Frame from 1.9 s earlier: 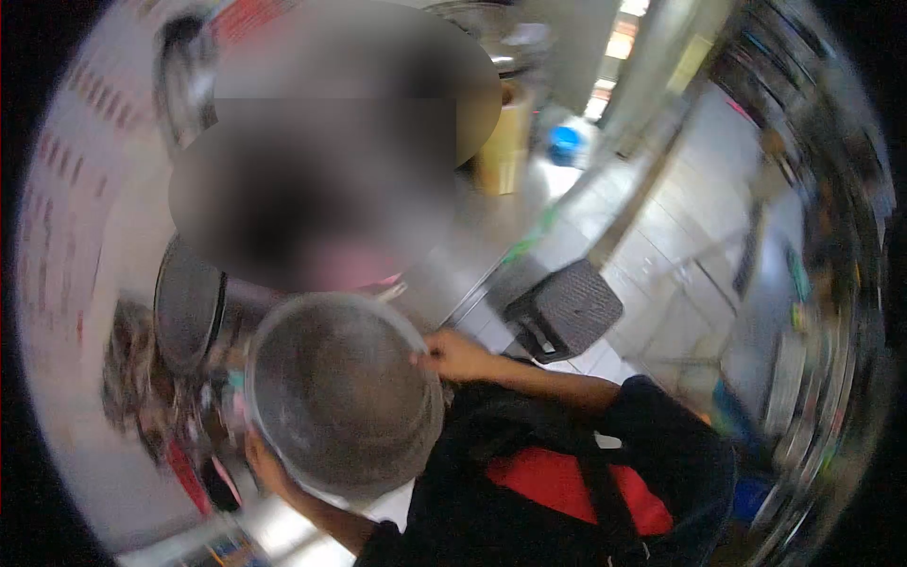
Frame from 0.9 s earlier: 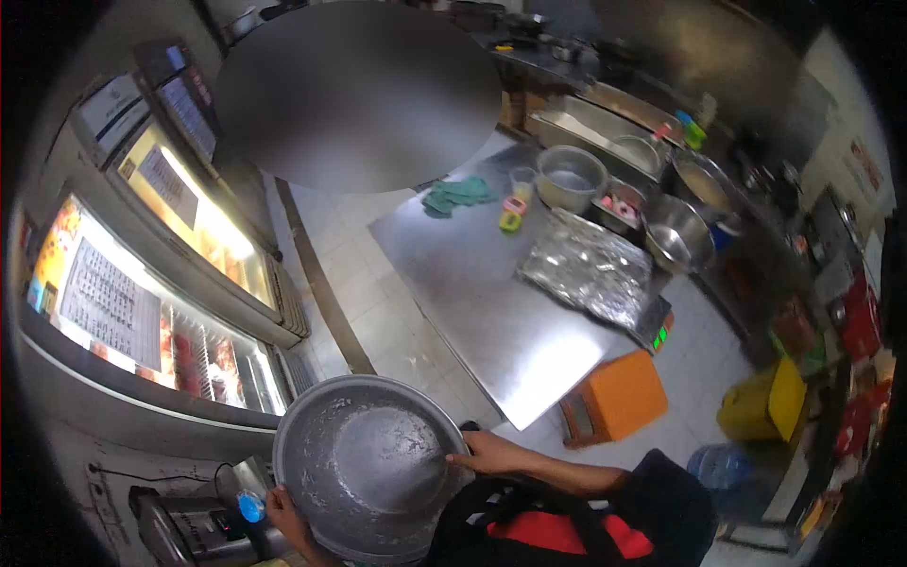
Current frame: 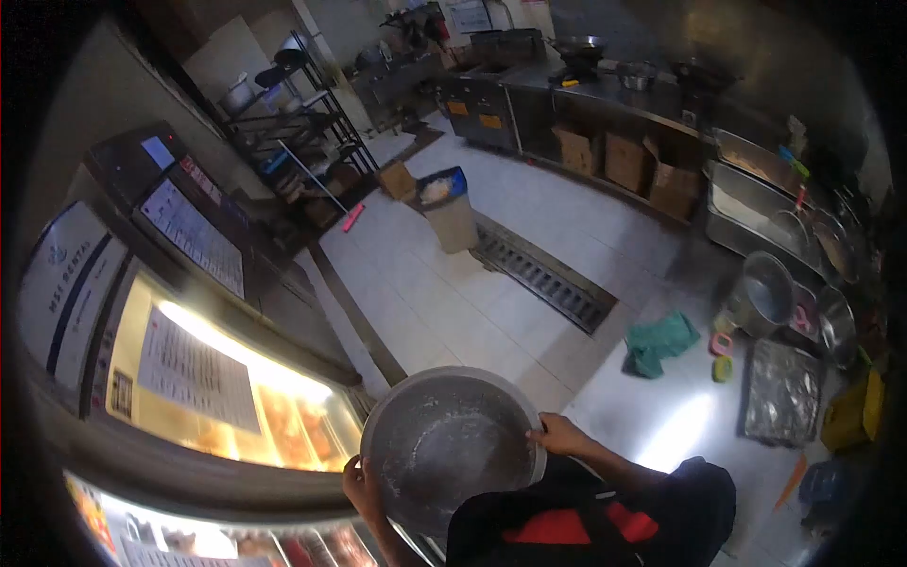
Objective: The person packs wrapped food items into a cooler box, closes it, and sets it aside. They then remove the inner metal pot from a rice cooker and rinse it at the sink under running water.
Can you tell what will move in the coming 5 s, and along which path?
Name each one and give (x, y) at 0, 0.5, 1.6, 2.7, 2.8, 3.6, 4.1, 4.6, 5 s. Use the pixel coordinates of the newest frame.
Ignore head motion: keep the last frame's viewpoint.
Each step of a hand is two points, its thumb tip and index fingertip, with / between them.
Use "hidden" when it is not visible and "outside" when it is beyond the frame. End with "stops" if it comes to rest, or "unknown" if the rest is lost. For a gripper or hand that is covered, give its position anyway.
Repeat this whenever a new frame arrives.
large grey basin: (453, 451) (401, 282) (462, 99) (404, 90) (394, 87) (399, 77) (396, 64) (397, 57) (407, 58)
left hand: (363, 458)/(358, 455) (330, 291)/(335, 306) (425, 104)/(428, 108) (380, 100)/(381, 104) (373, 98)/(374, 101) (383, 80)/(383, 83) (381, 69)/(383, 71) (384, 59)/(384, 63) (390, 56)/(387, 60)
right hand: (525, 432)/(532, 422) (451, 267)/(459, 272) (490, 93)/(496, 95) (421, 82)/(423, 81) (411, 78)/(414, 78) (415, 72)/(417, 71) (408, 58)/(409, 58) (410, 52)/(413, 52) (416, 49)/(418, 50)

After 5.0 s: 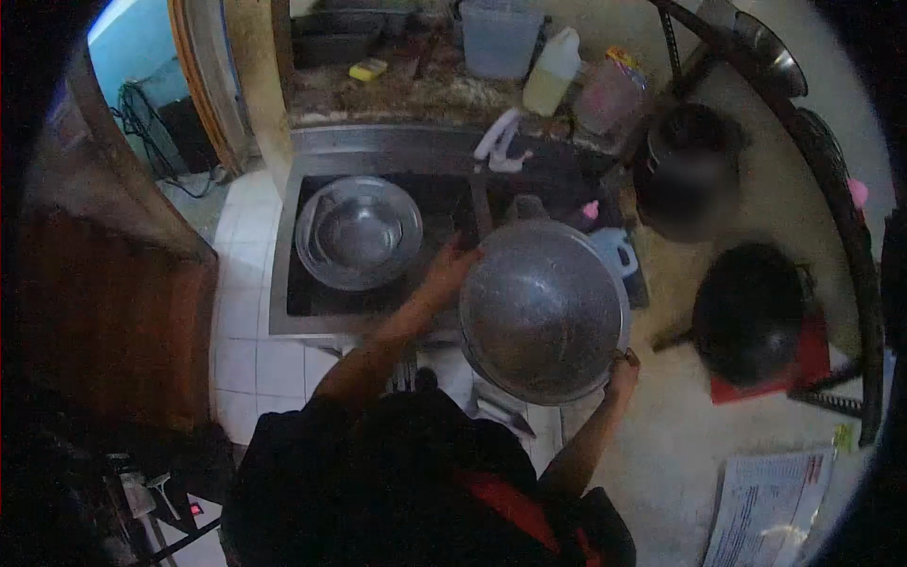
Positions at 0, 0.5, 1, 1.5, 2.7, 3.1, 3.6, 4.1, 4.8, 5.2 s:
large grey basin: (544, 312) (546, 269) (544, 268) (544, 267) (511, 237) (497, 231) (491, 232) (489, 232) (494, 238) (494, 238)
white faucet handle: (516, 163) (516, 163) (516, 163) (516, 163) (516, 163) (516, 163) (516, 163) (525, 160) (491, 150) (491, 150)
left hand: (480, 255)/(456, 232) (436, 254)/(414, 252) (436, 242)/(420, 240) (432, 255)/(420, 253) (417, 269)/(416, 266) (415, 276)/(414, 272) (415, 270)/(405, 269) (404, 283)/(388, 273) (392, 267)/(384, 266) (377, 274)/(370, 266)
right hand: (616, 350)/(613, 348) (622, 290)/(614, 298) (614, 306)/(611, 309) (623, 310)/(610, 314) (579, 275)/(583, 276) (563, 270)/(572, 274) (564, 260)/(570, 262) (527, 155)/(535, 151) (558, 201)/(562, 204) (566, 264)/(572, 265)

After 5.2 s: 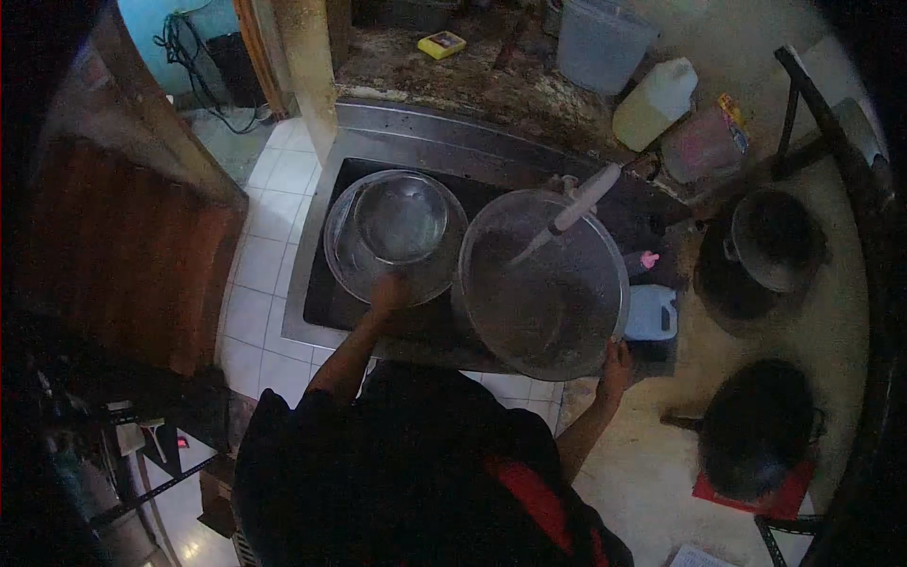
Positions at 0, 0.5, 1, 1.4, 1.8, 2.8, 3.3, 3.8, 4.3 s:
small steel bowl: (401, 218) (401, 218) (401, 218) (407, 198) (392, 174) (496, 67) stops
large metal rice cooker pot: (395, 240) (395, 240) (395, 240) (395, 240) (395, 240) (392, 243) (391, 249) (387, 242) (359, 205)
left hand: (408, 286)/(402, 274) (362, 274)/(347, 261) (351, 259)/(335, 250) (364, 222)/(346, 208) (384, 190)/(385, 180) (389, 156)/(380, 154) (369, 187)/(365, 186) (369, 171)/(363, 165) (338, 121)/(322, 124)
right hand: (610, 342)/(615, 339) (615, 339)/(626, 335) (547, 359)/(558, 338) (405, 324)/(411, 320) (412, 302)/(412, 306) (412, 307)/(430, 304) (419, 308)/(421, 307) (418, 325)/(419, 327) (409, 297)/(411, 305)

